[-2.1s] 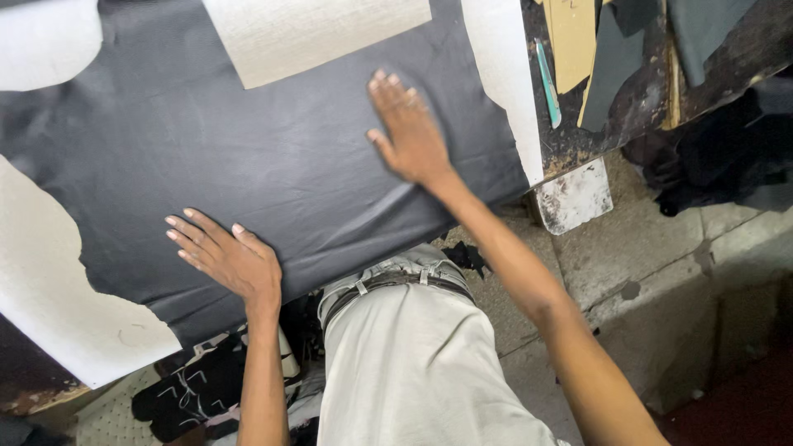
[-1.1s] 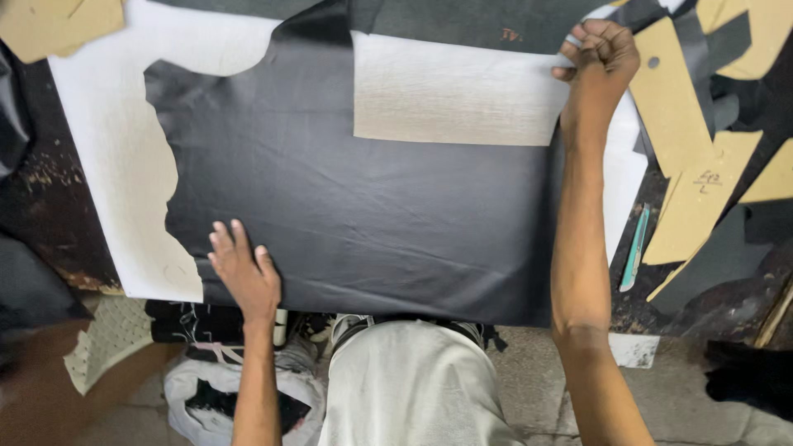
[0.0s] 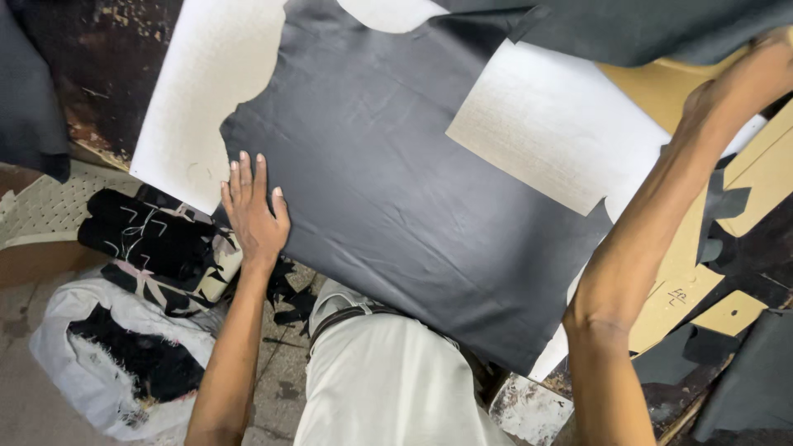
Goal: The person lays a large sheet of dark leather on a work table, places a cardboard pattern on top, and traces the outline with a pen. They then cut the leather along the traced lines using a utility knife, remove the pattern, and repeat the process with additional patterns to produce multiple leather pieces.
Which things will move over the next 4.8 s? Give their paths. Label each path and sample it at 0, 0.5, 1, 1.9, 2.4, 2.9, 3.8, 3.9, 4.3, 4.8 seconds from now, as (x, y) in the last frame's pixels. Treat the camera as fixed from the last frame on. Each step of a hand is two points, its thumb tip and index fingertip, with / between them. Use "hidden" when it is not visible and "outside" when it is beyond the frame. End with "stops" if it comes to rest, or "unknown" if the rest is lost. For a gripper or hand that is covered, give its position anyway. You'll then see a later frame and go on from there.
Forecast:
large black leather sheet: (396, 192) (396, 192) (396, 192) (396, 192) (396, 192) (396, 192) (396, 192) (396, 192) (442, 111) (440, 100)
dark green-grey leather sheet: (619, 27) (532, 16) stops
left hand: (277, 191)/(259, 155) (282, 190)/(277, 167) (276, 206)/(280, 183) (280, 211)/(274, 182) (269, 214)/(261, 184) (264, 220)/(262, 187) (401, 69)/(403, 36) (432, 51)/(424, 5) (452, 42)/(430, 37) (435, 17)/(420, 13)

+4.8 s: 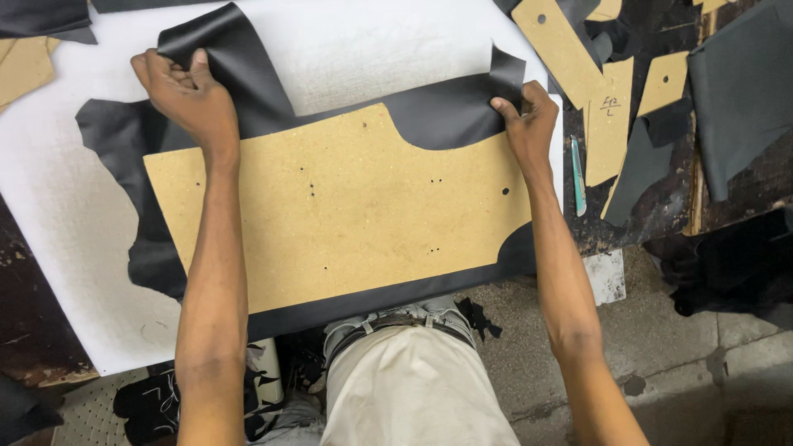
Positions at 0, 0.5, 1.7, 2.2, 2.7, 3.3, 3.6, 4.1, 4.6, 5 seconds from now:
large black leather sheet: (266, 111) (251, 106) stops
large tan cardboard pattern: (341, 211) (341, 211) (368, 182) (359, 182) (345, 197) (339, 205) (345, 203) (355, 199) (420, 191) (422, 194)
left hand: (202, 49)/(184, 57) (91, 90)/(69, 77) (252, 301)/(230, 281) (246, 306)/(220, 288) (234, 312)/(215, 293) (227, 317)/(212, 300) (229, 315)/(211, 299) (235, 314)/(220, 302) (406, 364)/(403, 359) (432, 361)/(431, 357)
right hand: (489, 102)/(514, 111) (512, 138)/(528, 124) (546, 216)/(547, 196) (547, 209)/(550, 192) (535, 216)/(540, 199) (533, 218)/(537, 204) (532, 219)/(534, 204) (488, 247)/(535, 184) (500, 233)/(527, 180) (506, 215)/(511, 196)

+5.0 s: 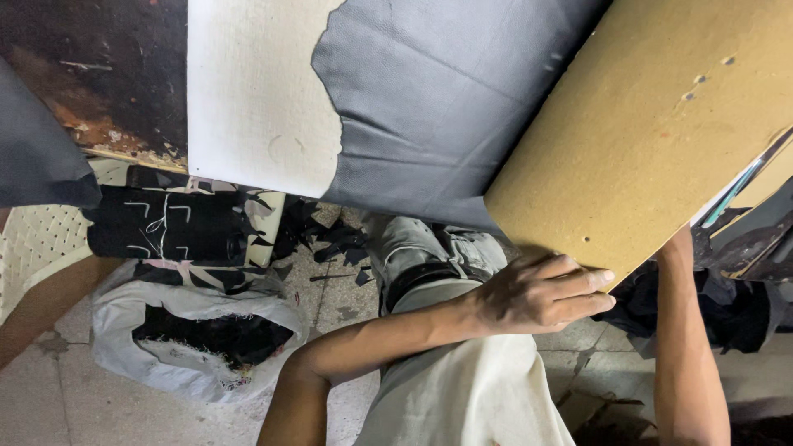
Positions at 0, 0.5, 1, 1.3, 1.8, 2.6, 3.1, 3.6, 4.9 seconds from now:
large tan cardboard pattern: (650, 136) (638, 143) (542, 100) (544, 95) (520, 97) (478, 124) (527, 96) (562, 96) (645, 144)
left hand: (589, 305)/(605, 303) (588, 304)/(603, 300) (439, 157)/(407, 111) (482, 146)/(457, 38) (448, 148)/(409, 15) (382, 100)/(410, 24) (435, 133)/(401, 56) (415, 141)/(413, 114) (596, 299)/(594, 295)
right hand: (640, 192)/(648, 176) (634, 191)/(657, 175) (595, 210)/(687, 169) (584, 208)/(662, 193) (595, 279)/(623, 272) (596, 298)/(627, 248) (604, 218)/(645, 195) (569, 211)/(648, 154) (607, 215)/(619, 196)

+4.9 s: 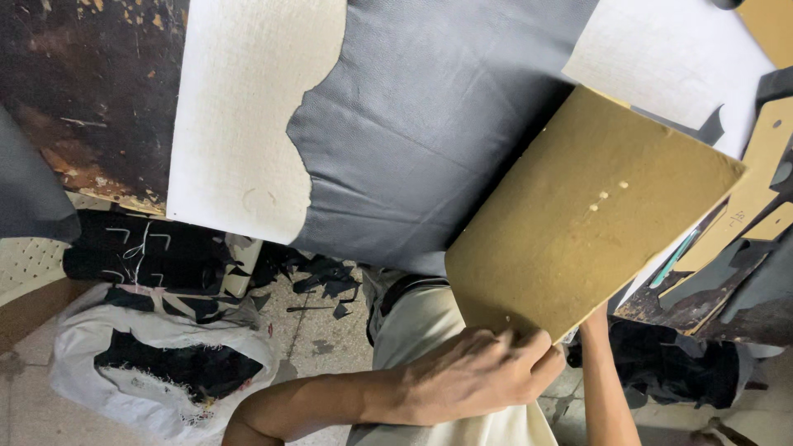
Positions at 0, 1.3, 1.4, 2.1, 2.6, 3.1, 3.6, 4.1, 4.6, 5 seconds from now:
large tan cardboard pattern: (582, 217) (553, 189) (514, 180) (494, 173) (499, 168) stops
teal utility knife: (675, 256) (675, 256) (675, 256) (675, 256) (674, 257) (691, 247) (410, 166) (338, 138) (366, 144) (386, 96)
left hand: (526, 359)/(523, 356) (449, 301)/(465, 258) (376, 248)/(384, 201) (396, 170)/(375, 124) (396, 160)/(370, 110) (394, 154)/(377, 105) (430, 162)/(413, 111) (452, 170)/(435, 144) (432, 168)/(428, 120) (471, 167)/(435, 113)
right hand: (564, 271)/(576, 253) (527, 270)/(600, 222) (526, 269)/(598, 222) (607, 273)/(628, 265) (647, 259)/(664, 255) (669, 250)/(683, 244) (404, 176)/(373, 161) (363, 183)/(323, 192) (377, 147)/(395, 111) (461, 82)/(446, 74)

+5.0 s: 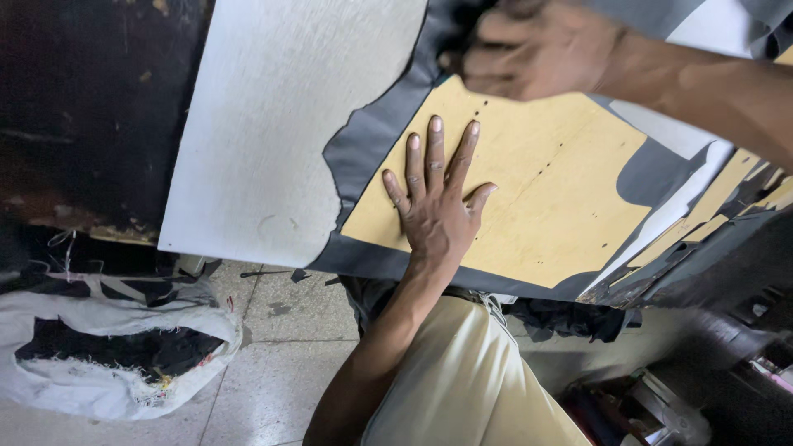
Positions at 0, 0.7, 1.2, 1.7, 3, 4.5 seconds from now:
teal utility knife: (438, 117) (508, 11) (557, 97) (643, 165) (615, 241) (589, 287)
left hand: (494, 183)/(472, 126) (515, 180)/(489, 91) (503, 177)/(456, 89) (488, 179)/(447, 76) (548, 222)/(566, 142) (559, 268)/(594, 221)
right hand: (502, 94)/(488, 82) (508, 30)/outside (478, 54)/(476, 10) (585, 148)/(591, 119) (576, 213)/(583, 186) (568, 284)/(580, 268)

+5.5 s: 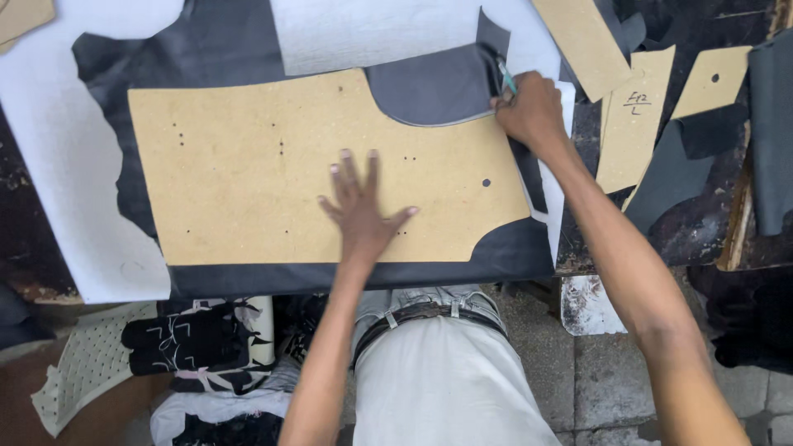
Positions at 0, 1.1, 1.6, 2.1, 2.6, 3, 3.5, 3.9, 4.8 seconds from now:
large tan cardboard pattern: (316, 180) (316, 180) (316, 180) (316, 180) (316, 180) (316, 180) (316, 180) (328, 188) (342, 135)
teal utility knife: (507, 82) hidden (363, 270) (459, 265) (566, 260) (539, 196) (630, 216) (546, 211) hidden
curved black leather offcut: (440, 87) (453, 76) (453, 76) (453, 76) (453, 76) (453, 76) (453, 76) (453, 76) hidden
left hand: (414, 215)/(368, 156) (242, 218)/(223, 204) (238, 217)/(228, 202) (283, 229)/(247, 198) (471, 259)/(437, 198) (474, 257)/(442, 198) (462, 260)/(435, 204) (218, 255)/(189, 248) (285, 230)/(279, 204)
right hand: (498, 91)/(513, 98) (223, 272)/(193, 253) (329, 288)/(307, 262) (518, 282)/(487, 252) (525, 280)/(491, 254) (518, 242)/(487, 237) (585, 228)/(548, 205) (540, 214)/(546, 200) (528, 164)/(541, 148)

